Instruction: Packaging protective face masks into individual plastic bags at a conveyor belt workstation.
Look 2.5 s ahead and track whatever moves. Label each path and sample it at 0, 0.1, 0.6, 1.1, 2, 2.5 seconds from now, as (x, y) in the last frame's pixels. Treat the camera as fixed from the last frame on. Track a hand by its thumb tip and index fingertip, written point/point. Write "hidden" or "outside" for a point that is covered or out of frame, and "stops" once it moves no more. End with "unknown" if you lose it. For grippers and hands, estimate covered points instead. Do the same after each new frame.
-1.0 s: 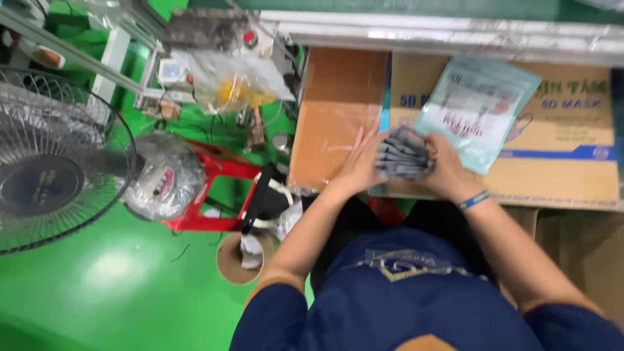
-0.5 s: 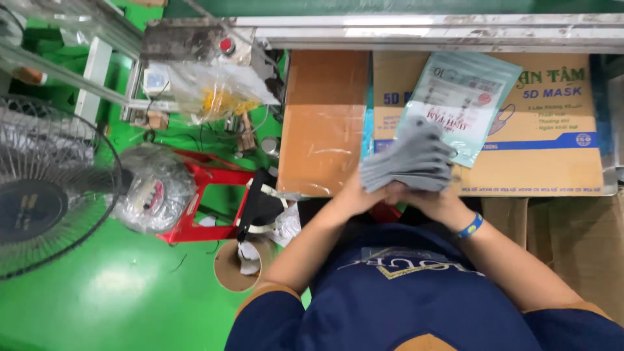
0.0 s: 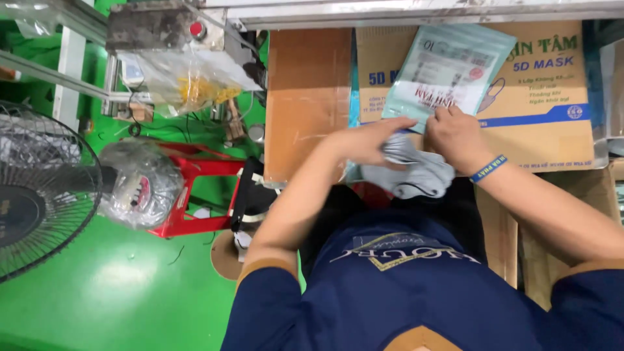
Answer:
stack of grey face masks: (411, 171) (413, 177) (423, 169) (419, 102) (428, 179) (437, 205)
light teal printed plastic mask bag: (450, 79) (451, 79) (442, 112) (470, 99) (422, 179) (436, 202)
left hand: (400, 174)/(410, 128) (412, 179)/(422, 135) (408, 175)/(415, 156) (399, 127)/(401, 111) (414, 176)/(415, 161) (413, 184)/(414, 174)
right hand: (431, 131)/(436, 132) (435, 127)/(439, 124) (436, 101)/(424, 101) (408, 133)/(409, 101) (437, 172)/(431, 153) (456, 177)/(448, 167)

